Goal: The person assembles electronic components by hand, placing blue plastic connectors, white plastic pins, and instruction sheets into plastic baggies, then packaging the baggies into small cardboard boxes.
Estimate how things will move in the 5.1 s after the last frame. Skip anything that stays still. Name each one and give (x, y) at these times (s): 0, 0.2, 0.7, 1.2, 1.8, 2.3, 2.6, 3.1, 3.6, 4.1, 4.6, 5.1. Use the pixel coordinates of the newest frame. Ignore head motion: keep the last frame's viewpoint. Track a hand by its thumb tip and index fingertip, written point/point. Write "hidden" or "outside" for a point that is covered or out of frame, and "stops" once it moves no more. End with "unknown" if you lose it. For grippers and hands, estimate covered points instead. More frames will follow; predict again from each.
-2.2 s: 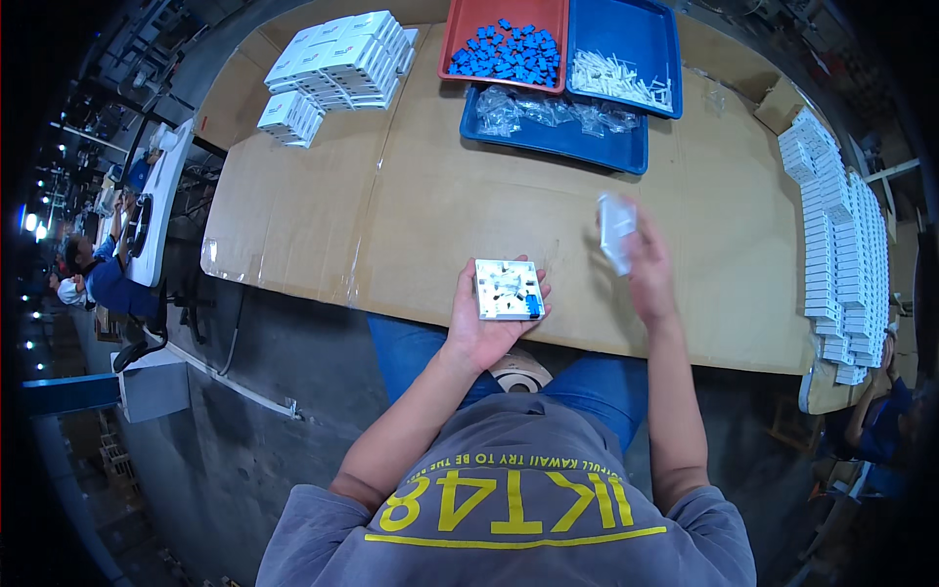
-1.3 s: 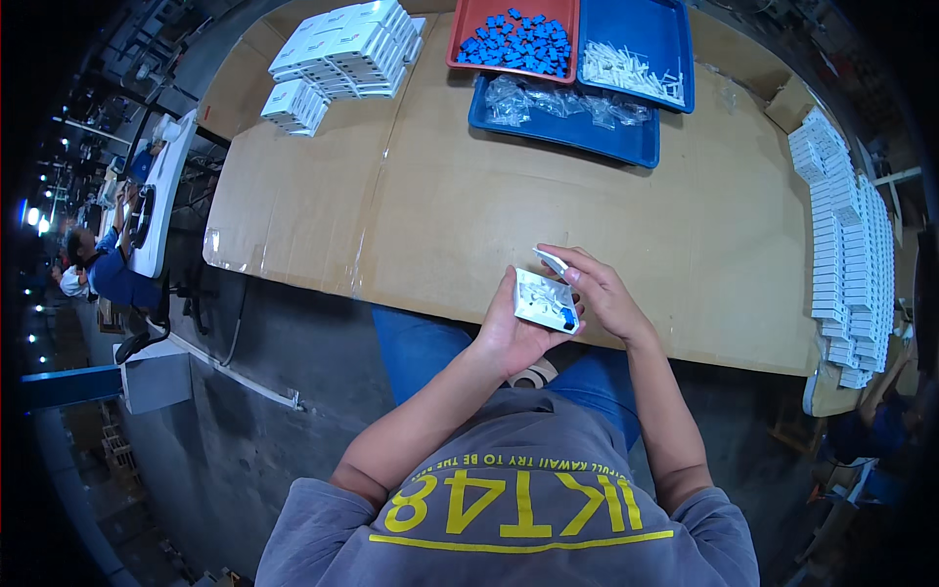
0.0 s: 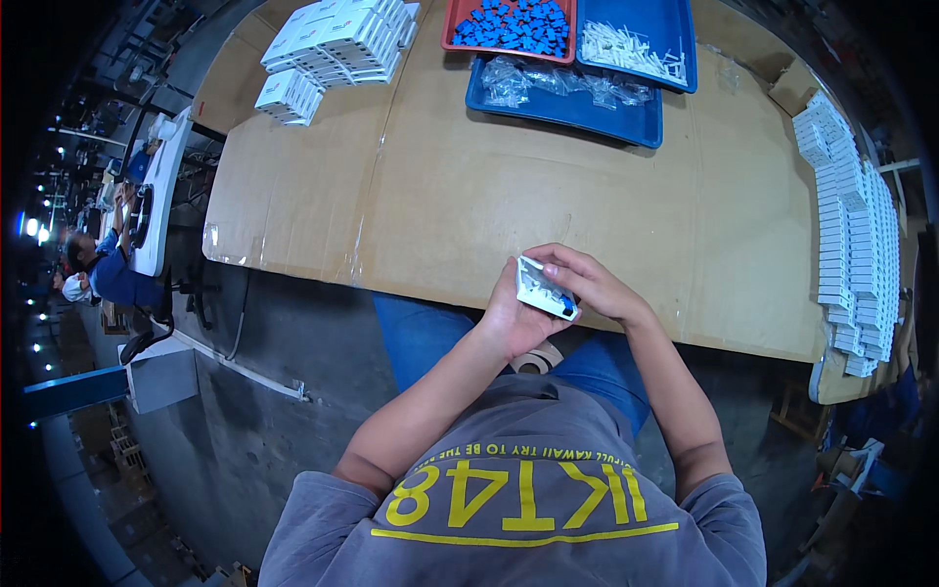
white plastic box base with blue connector: (544, 292) (546, 292) (545, 292) (530, 292) (527, 302) (538, 309) (546, 312) (544, 331) (566, 299) (574, 313) (567, 279) (590, 289)
white plastic box lid: (546, 271) (547, 270) (542, 271) (553, 290) (551, 303) (547, 312) (554, 313) (552, 336) (568, 314) (576, 331) (567, 293) (588, 313)
left hand: (513, 258)/(559, 257) (515, 259)/(560, 259) (525, 258)/(562, 262) (515, 249)/(557, 251) (485, 258)/(560, 258) (525, 275)/(562, 279) (561, 286)/(567, 265) (562, 316)/(577, 262) (574, 314)/(581, 278) (572, 339)/(580, 293) (542, 288)/(540, 248) (578, 314)/(569, 265)
right hand: (546, 270)/(524, 257) (545, 267)/(525, 258) (539, 269)/(522, 263) (543, 324)/(539, 256) (547, 352)/(535, 271) (545, 363)/(533, 277) (550, 366)/(545, 274) (550, 379)/(560, 281) (578, 327)/(636, 229) (601, 327)/(600, 290) (586, 319)/(597, 274) (597, 327)/(596, 285)

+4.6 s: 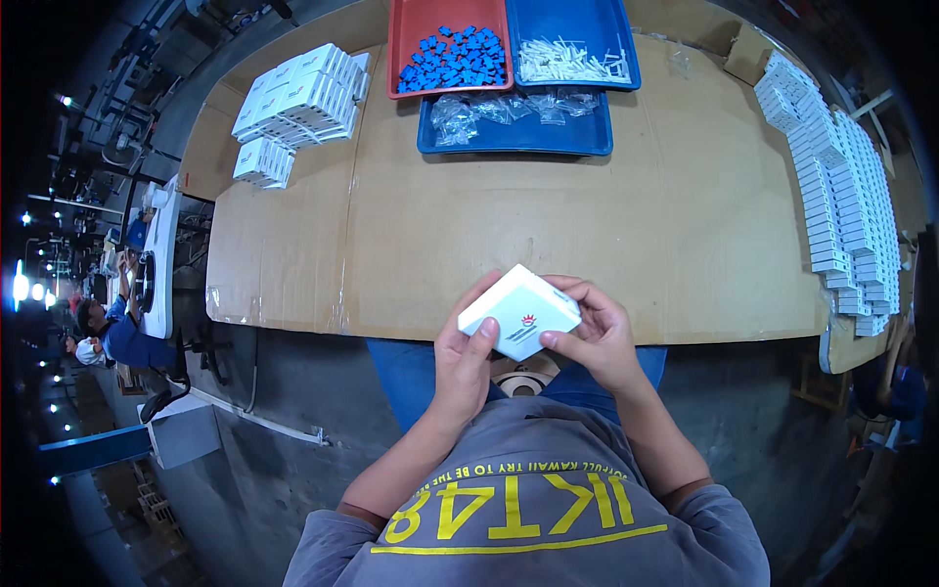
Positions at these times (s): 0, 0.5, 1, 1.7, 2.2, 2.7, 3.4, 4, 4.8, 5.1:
white plastic box base with blue connector: (518, 305) (536, 312) (544, 330) (542, 328) (541, 329) (532, 321) (535, 332) (542, 318) (554, 319) (557, 332)
white plastic box lid: (521, 318) (537, 336) (545, 346) (544, 342) (542, 344) (534, 335) (537, 345) (547, 339) hidden hidden
left hand: (491, 318)/(491, 279) (522, 339)/(514, 292) (536, 357)/(526, 316) (534, 354)/(526, 318) (534, 356)/(524, 317) (530, 343)/(517, 306) (535, 359)/(526, 322) (521, 340)/(530, 314) (547, 326)/(547, 309) (552, 343)/(549, 320)
right hand: (543, 340)/(550, 295) (549, 347)/(545, 306) (554, 360)/(549, 314) (552, 356)/(548, 312) (551, 352)/(547, 312) (549, 339)/(550, 289) (548, 358)/(551, 324) (564, 338)/(566, 302) (573, 326)/(571, 307) (573, 342)/(573, 318)

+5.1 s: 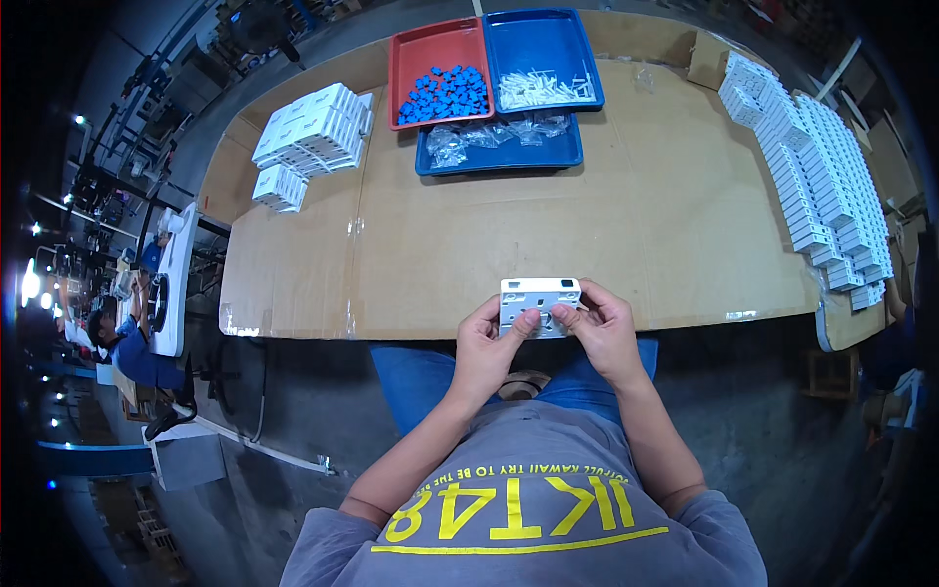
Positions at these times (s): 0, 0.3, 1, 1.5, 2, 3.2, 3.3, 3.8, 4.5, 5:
white plastic box base with blue connector: (538, 307) (544, 336) (528, 311) (708, 293) (841, 267) hidden hidden hidden hidden hidden
left hand: (533, 314)/(532, 299) (531, 348)/(527, 326) (524, 335)/(517, 322) (594, 349)/(598, 308) (589, 299)/(588, 277) (597, 305)/(586, 284) (603, 307)/(593, 285) (591, 319)/(586, 296) (346, 229)/(343, 228) (345, 209)/(329, 206)
right hand: (554, 314)/(553, 295) (556, 343)/(562, 315) (528, 334)/(559, 293) (694, 292)/(719, 276) (840, 267)/(841, 266) (822, 240)/(831, 247) (811, 244)/(817, 244) (547, 296)/(542, 286) (538, 213)/(534, 210) (354, 64)/(358, 70)

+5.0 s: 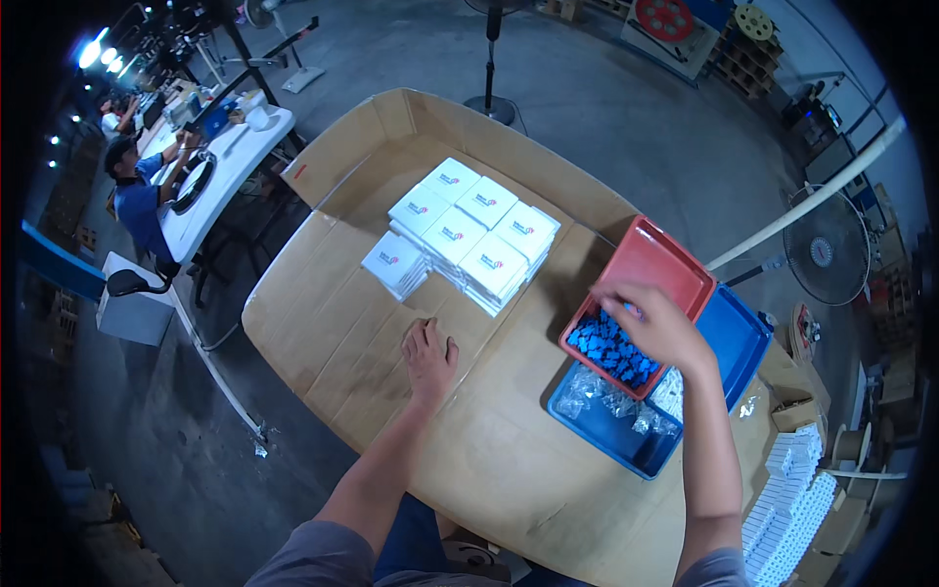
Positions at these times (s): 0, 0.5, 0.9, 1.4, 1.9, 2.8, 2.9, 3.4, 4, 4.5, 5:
white plastic box with red logo: hidden (476, 188) (477, 191) (477, 162) (565, 192) (558, 564) (559, 574) outside (555, 586) (556, 579) (551, 572)
left hand: (449, 341)/(435, 322) (447, 353)/(429, 329) (452, 363)/(429, 336) (457, 358)/(436, 332) (450, 343)/(436, 322) (561, 538)/(573, 543) (555, 546)/(570, 548) (556, 570)/(562, 566) (554, 567)/(562, 566) (552, 558)/(558, 558) (551, 562)/(559, 528)
right hand: (607, 305)/(599, 295) (514, 185)/(512, 184) (478, 208)/(489, 197) (481, 171)/(488, 158) (573, 212)/(585, 188) (560, 561)/(582, 539) (554, 576)/(589, 560) outside/(575, 572) outside/(570, 561) outside/(572, 558) (542, 575)/(561, 553)

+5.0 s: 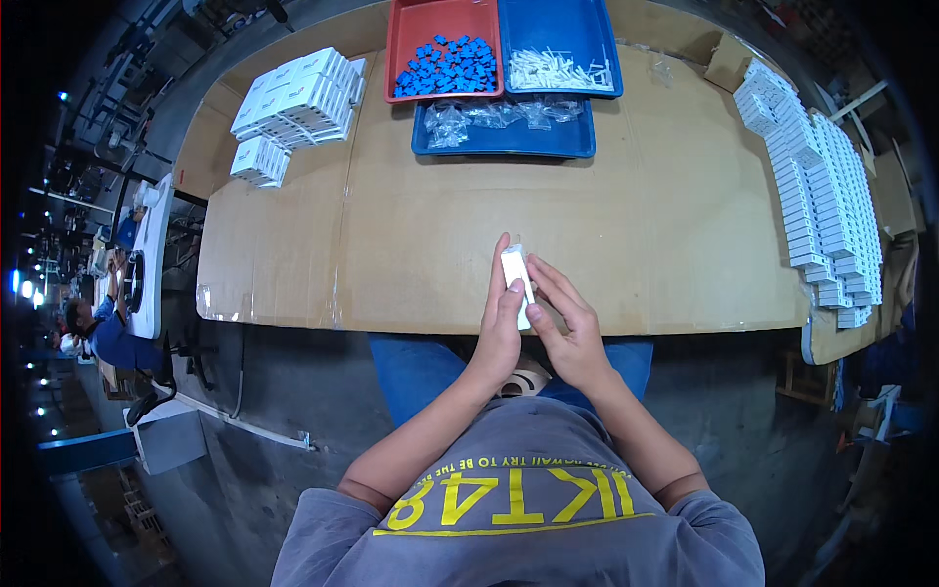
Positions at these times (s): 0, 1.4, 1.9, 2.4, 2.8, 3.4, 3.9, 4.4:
white plastic box with red logo: (518, 283) (525, 285) (506, 302) (508, 314) (507, 288) (532, 334) (539, 343) (503, 333)
left hand: (514, 276)/(508, 243) (540, 321)/(512, 246) (506, 336)/(500, 262) (492, 338)/(502, 271) (497, 316)/(492, 245) (501, 301)/(548, 301) (510, 327)/(561, 324) (483, 320)/(502, 291)
right hand: (528, 311)/(531, 268) (540, 296)/(529, 278) (513, 321)/(516, 283) (518, 328)/(515, 288) (529, 308)/(524, 276) (518, 375)/(534, 303) (542, 392)/(542, 316) (522, 375)/(518, 334)

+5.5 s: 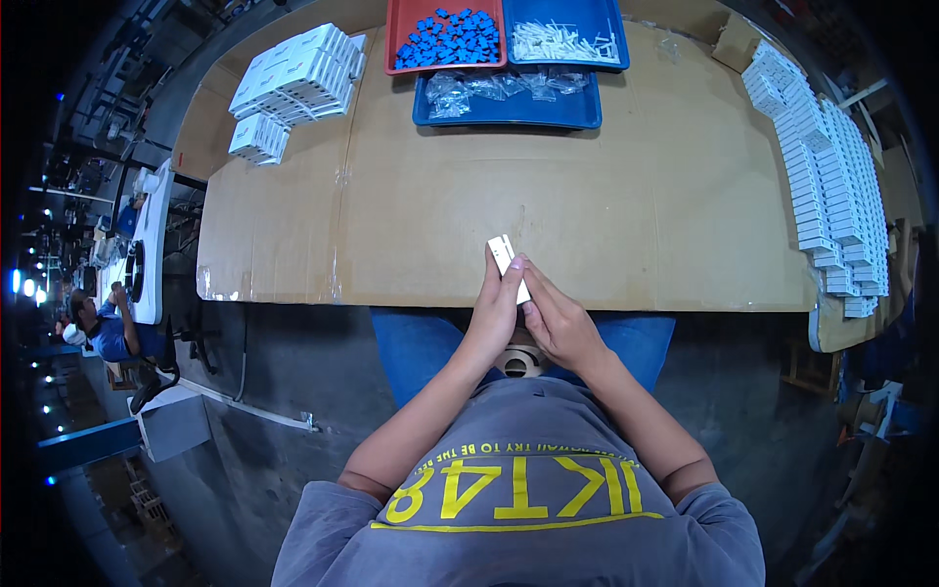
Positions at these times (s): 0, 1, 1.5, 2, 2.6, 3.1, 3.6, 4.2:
left hand: (514, 258)/(500, 245) (505, 266)/(521, 256) (535, 298)/(505, 228) (493, 261)/(515, 226) (501, 272)/(518, 236) (498, 273)/(524, 244) (487, 273)/(513, 237) (505, 293)/(511, 239)
right hand: (527, 306)/(526, 263) (534, 310)/(534, 271) (537, 288)/(531, 264) (518, 307)/(539, 259) (526, 306)/(535, 262) stops

